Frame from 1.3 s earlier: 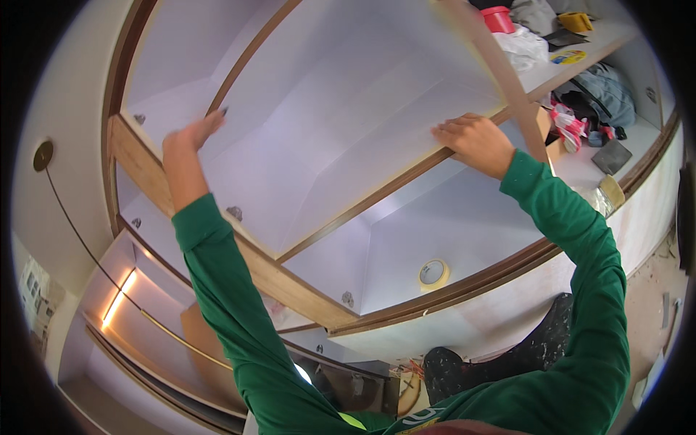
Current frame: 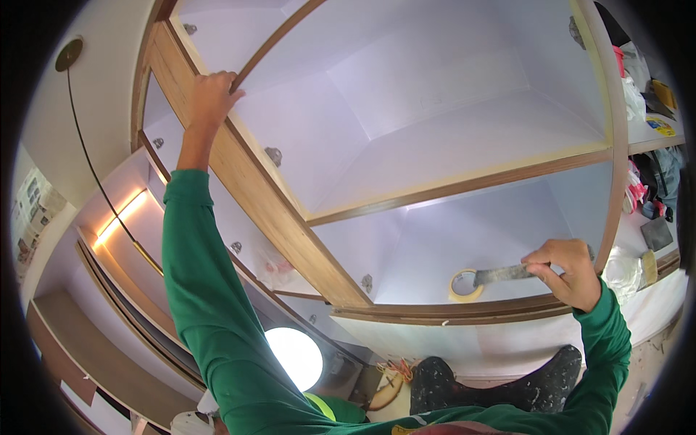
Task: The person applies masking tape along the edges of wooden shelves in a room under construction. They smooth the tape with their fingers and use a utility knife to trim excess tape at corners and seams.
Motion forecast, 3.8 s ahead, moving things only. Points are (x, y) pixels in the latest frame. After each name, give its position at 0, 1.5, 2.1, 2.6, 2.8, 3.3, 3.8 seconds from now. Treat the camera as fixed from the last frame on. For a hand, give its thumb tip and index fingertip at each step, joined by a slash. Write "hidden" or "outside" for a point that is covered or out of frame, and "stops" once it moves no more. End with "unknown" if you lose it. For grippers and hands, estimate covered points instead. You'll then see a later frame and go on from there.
flat metal scraper blade: (509, 273) (627, 178) outside (416, 20) (370, 54) (286, 137) (657, 250)
left hand: (240, 90)/(233, 76) (275, 46)/(271, 31) (223, 71)/(219, 59) outside (201, 3)/(197, 1) outside outside
right hand: (529, 268)/(529, 262) (624, 190)/(627, 189) outside outside outside (292, 151)/(291, 143) (656, 266)/(657, 238)

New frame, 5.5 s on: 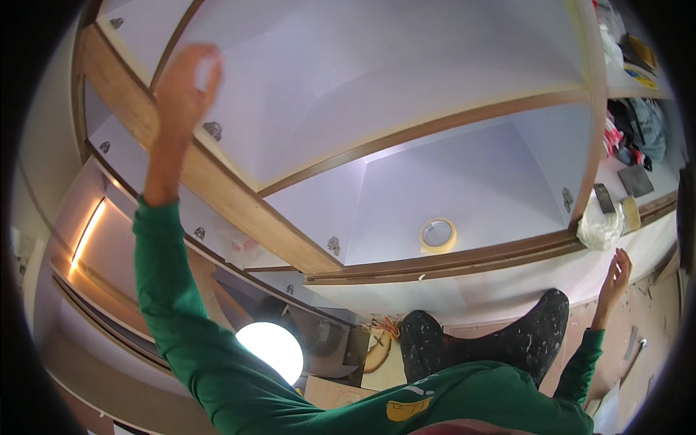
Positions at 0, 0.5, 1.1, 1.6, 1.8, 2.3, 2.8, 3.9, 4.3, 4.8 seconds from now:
masking tape roll: (438, 235) (438, 235) (438, 235) (438, 235) (438, 235) (438, 233) (405, 144) outside outside outside
left hand: (220, 54)/(212, 43) (370, 104)/(375, 102) (476, 80)/(462, 71) (573, 172)/(579, 113) (550, 263)/(586, 216) (420, 197)/(421, 177) (352, 172)/(354, 116) (386, 4)/(382, 2) outside outside
right hand: (616, 260)/(619, 251) (611, 288)/(614, 280) (582, 318)/(583, 314) (583, 318)/(584, 314) (570, 305)/(573, 297) (456, 248)/(447, 236) (452, 188)/(439, 170) outside outside outside

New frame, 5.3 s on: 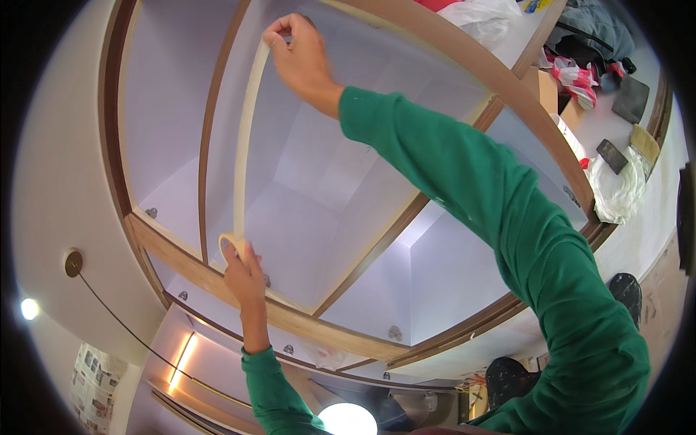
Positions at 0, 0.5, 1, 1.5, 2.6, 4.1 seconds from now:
masking tape roll: (233, 249) (219, 243) (225, 243) (231, 242) (229, 226) (236, 230)
left hand: (247, 243)/(241, 248) (224, 228)/(217, 223) (211, 217)/(219, 224) (213, 216)/(223, 222) (212, 200)/(221, 206) (220, 203)/(230, 212)
right hand: (266, 39)/(270, 38) (261, 13)/(263, 12) (258, 6)/(266, 2) (254, 7)/(259, 2) outside outside

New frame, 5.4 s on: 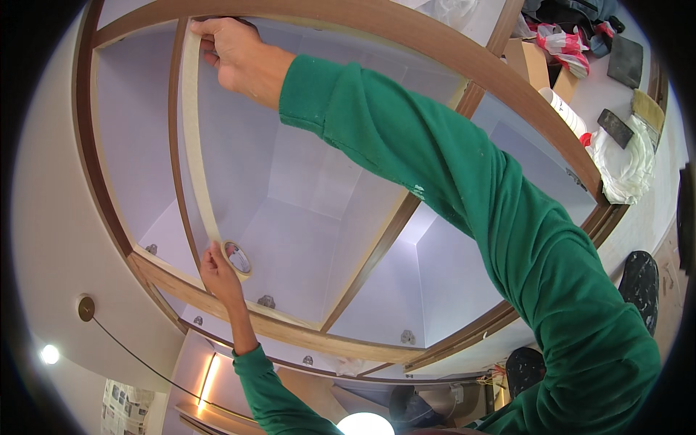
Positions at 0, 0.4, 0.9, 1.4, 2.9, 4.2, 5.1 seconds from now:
right hand: (195, 28)/(198, 28) (194, 26)/(196, 24) (194, 25)/(196, 25) (192, 27)/(202, 22) (176, 91)/(187, 92) (176, 91)/(184, 90) (179, 93)/(202, 87)

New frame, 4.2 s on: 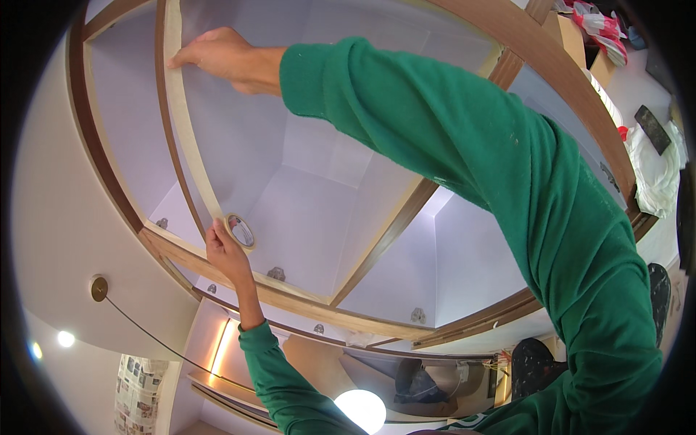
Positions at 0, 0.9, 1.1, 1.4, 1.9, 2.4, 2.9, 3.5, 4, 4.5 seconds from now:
right hand: (167, 68)/(179, 66) (170, 70)/(199, 59) (178, 65)/(205, 42) (185, 109)/(181, 45) (161, 60)/outside (190, 115)/(200, 107) (176, 127)/(185, 124) stops

